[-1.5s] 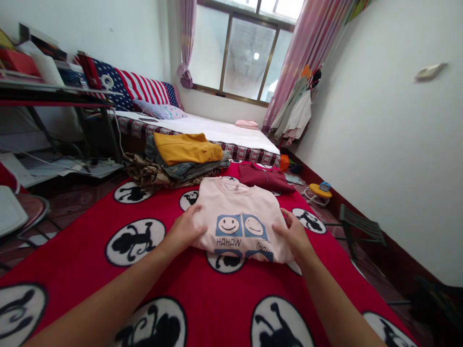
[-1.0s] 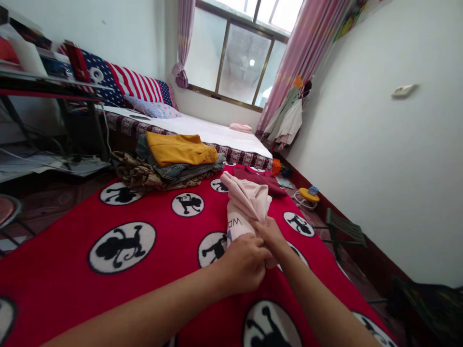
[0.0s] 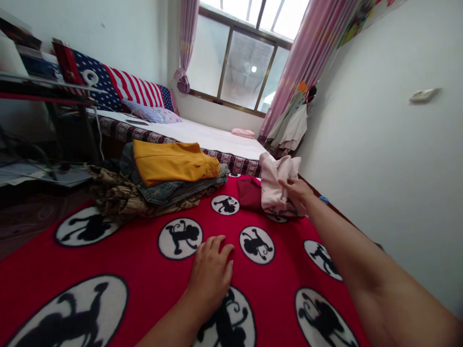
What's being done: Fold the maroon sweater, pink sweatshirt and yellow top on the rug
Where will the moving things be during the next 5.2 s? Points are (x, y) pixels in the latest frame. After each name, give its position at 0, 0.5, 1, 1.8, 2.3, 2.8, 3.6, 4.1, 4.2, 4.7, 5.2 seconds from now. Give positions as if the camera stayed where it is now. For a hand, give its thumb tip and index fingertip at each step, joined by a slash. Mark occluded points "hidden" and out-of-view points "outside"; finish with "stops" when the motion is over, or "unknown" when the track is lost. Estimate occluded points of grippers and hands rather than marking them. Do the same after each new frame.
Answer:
pink sweatshirt with smiley print: (279, 183) (265, 193) (273, 199) (279, 204) stops
yellow top: (174, 162) (174, 162) (174, 162) (174, 162) (184, 163) (203, 321) (183, 333) outside outside outside (211, 343)
left hand: (229, 261)/(235, 249) (230, 260)/(235, 249) (231, 261)/(235, 251) (198, 200)/(201, 191) (176, 169)/(167, 166) (127, 341)/(134, 338) (143, 335)/(147, 317) outside outside outside/(226, 301) (118, 200)/(117, 180)
right hand: (281, 181)/(285, 184) (279, 183)/(285, 179) (252, 206)/(254, 197) (238, 250)/(233, 246) (238, 248)/(233, 247) unknown

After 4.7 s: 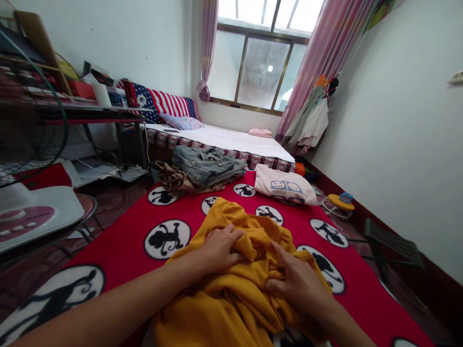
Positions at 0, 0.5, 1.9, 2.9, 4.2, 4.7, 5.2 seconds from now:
yellow top: (235, 275) (239, 249) (236, 265) (245, 260) (239, 256) (241, 258) (260, 269)
left hand: (243, 258)/(247, 238) (188, 174)/(186, 164) (176, 297)/(171, 303) (220, 198)/(215, 182) (165, 179)/(162, 182) (228, 152)/(224, 142) (190, 325)/(218, 283)
right hand: (271, 282)/(268, 246) (311, 203)/(307, 196) (314, 325)/(293, 302) unknown

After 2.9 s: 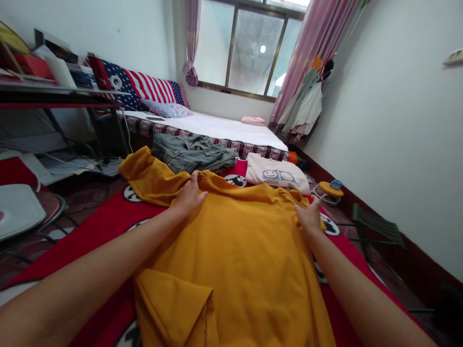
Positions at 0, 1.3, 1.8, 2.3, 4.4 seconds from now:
yellow top: (235, 255) (230, 250) (229, 257) (250, 267) (258, 262)
left hand: (207, 191)/(201, 173) (143, 172)/(139, 175) (211, 136)/(206, 126) (163, 346)/(200, 288) (253, 254)/(247, 229)

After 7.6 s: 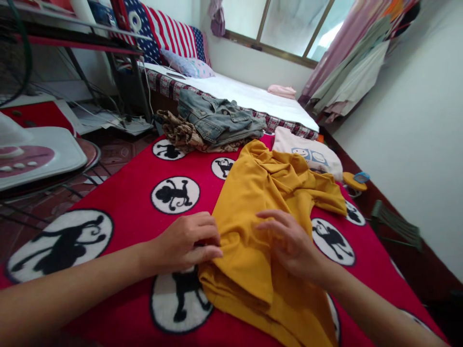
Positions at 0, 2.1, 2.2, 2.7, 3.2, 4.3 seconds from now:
yellow top: (264, 231) (269, 221) (271, 221) (262, 221) (265, 219) (275, 223)
left hand: (223, 253)/(217, 249) (266, 226)/(267, 207) (261, 208)/(260, 191) (242, 178)/(236, 177) (248, 207)/(247, 206) (245, 191)/(253, 203)
right hand: (279, 243)/(256, 230) (372, 145)/(383, 142) (367, 136)/(386, 125) (266, 223)/(258, 219) (274, 160)/(276, 167) (270, 215)/(257, 215)

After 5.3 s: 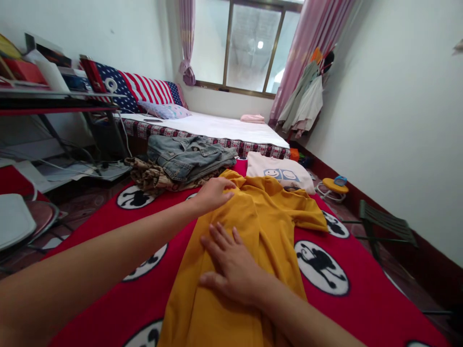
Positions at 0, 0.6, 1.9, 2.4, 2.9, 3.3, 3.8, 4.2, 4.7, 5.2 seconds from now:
yellow top: (246, 246) (248, 239) (244, 259) (245, 263) (238, 279) (236, 282) (238, 280) (234, 282) (241, 276) (240, 273)
left hand: (234, 193)/(237, 191) (239, 174)/(235, 173) (240, 232)/(237, 207) (231, 217)/(226, 203) (218, 208)/(218, 193) (213, 215)/(211, 209) (199, 264)/(196, 252) (183, 254)/(180, 255) (242, 242)/(243, 227) (240, 243)/(247, 233)
right hand: (199, 278)/(203, 235) (198, 285)/(202, 239) (308, 209)/(313, 210) (327, 195)/(327, 195) (275, 245)/(272, 234) (285, 326)/(272, 304) outside outside (285, 211)/(290, 200) (271, 159)/(267, 162)

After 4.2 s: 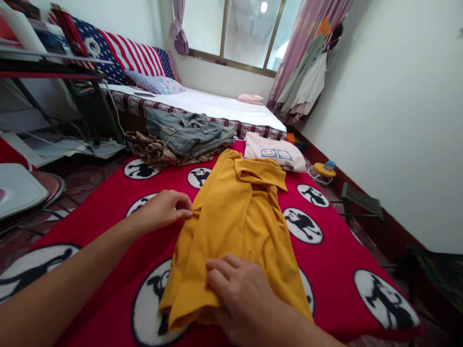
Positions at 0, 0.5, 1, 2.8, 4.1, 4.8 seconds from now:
yellow top: (235, 231) (238, 235) (239, 229) (228, 222) (228, 216) (226, 224)
left hand: (192, 213)/(189, 214) (240, 207)/(241, 196) (239, 208)/(245, 201) (226, 164)/(234, 163) (249, 222)/(248, 219) (225, 274)/(237, 281)
right hand: (208, 312)/(208, 294) (278, 184)/(283, 175) (269, 135)/(266, 139) (229, 295)/(226, 279) (256, 168)/(253, 157) (259, 206)/(247, 199)

